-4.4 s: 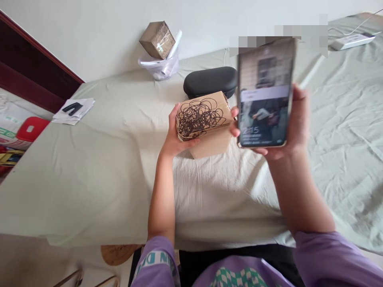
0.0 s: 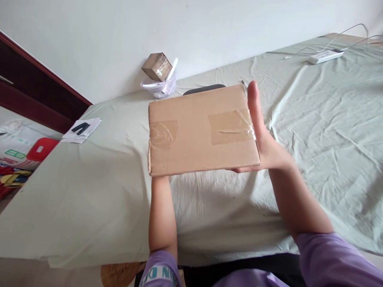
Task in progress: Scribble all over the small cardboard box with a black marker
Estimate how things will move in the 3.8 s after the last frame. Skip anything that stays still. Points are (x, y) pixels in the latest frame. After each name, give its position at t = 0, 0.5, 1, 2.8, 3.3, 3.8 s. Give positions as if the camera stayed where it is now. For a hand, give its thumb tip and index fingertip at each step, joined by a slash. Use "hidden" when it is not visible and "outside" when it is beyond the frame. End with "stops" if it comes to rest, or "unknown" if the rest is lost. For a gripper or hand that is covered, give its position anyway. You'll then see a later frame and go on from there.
scribbled cardboard box: (202, 130) (191, 168) (230, 128) hidden (220, 132) (213, 142)
right hand: (228, 183)/(250, 77) (233, 138)/(214, 138) (255, 109)/(236, 113) unknown

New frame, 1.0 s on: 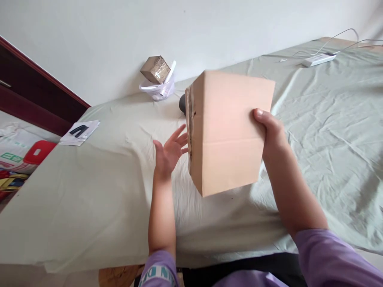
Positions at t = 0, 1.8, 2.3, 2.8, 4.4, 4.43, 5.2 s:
scribbled cardboard box: (226, 130) hidden (215, 134) (210, 143) (211, 154) stops
black marker: hidden hidden hidden hidden (227, 126) (227, 126) (237, 135)
black marker cap: hidden hidden hidden hidden (222, 118) (222, 118) (216, 125)

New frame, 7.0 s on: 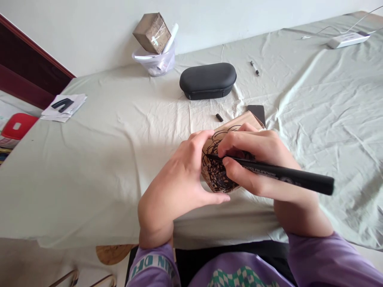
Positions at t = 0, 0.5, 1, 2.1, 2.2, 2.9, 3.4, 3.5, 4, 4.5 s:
scribbled cardboard box: (228, 151) (233, 153) (230, 153) (201, 137) (202, 137) (202, 137) (202, 137) (202, 137) (202, 137) (209, 141)
black marker: (272, 171) (288, 183) (275, 166) (231, 124) (230, 123) (256, 139) (292, 145) (283, 145) (297, 132) (230, 118)
black marker cap: (219, 117) (219, 117) (219, 117) hidden hidden (204, 147) (188, 152) (196, 156) (223, 129) (224, 108)
left hand: (230, 197)/(216, 131) (225, 195)/(222, 138) (231, 197)/(219, 138) (185, 162)/(181, 115) (185, 164)/(183, 115) (219, 154)/(212, 136) (197, 151)/(215, 127) (209, 158)/(218, 131) (212, 164)/(195, 109) (187, 179)/(178, 108)
right hand: (222, 163)/(227, 167) (231, 182)/(243, 194) (225, 153)/(230, 159) (218, 125)/(216, 122) (222, 119)/(221, 114) (214, 147)/(224, 120) (252, 142)/(251, 137) (238, 146)/(241, 142) (245, 115)/(254, 123) (228, 125)/(221, 122)

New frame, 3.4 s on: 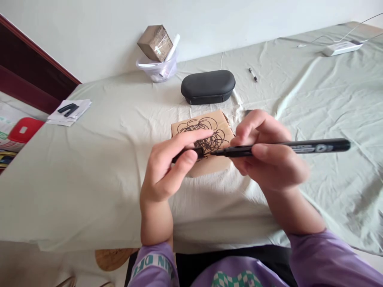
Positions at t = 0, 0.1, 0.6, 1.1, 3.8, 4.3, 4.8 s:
scribbled cardboard box: (202, 142) (202, 142) (202, 142) (208, 145) hidden (201, 125) (206, 125)
black smartphone: (251, 113) (251, 113) (251, 113) (251, 113) (189, 155) (252, 103) (251, 116)
black marker: (281, 148) (274, 149) (288, 137) (230, 122) hidden hidden hidden
black marker cap: (189, 155) (196, 159) (221, 133) (224, 113) hidden hidden hidden
left hand: (197, 153)/(213, 132) (208, 160)/(216, 135) (210, 166)/(195, 115) (187, 182)/(179, 113) unknown
right hand: (247, 145)/(246, 141) (235, 149)/(237, 146) (241, 121)/(249, 128) (227, 129)/(221, 126) (199, 145)/(173, 156) (276, 86)/(222, 100) (259, 112)/(254, 114)

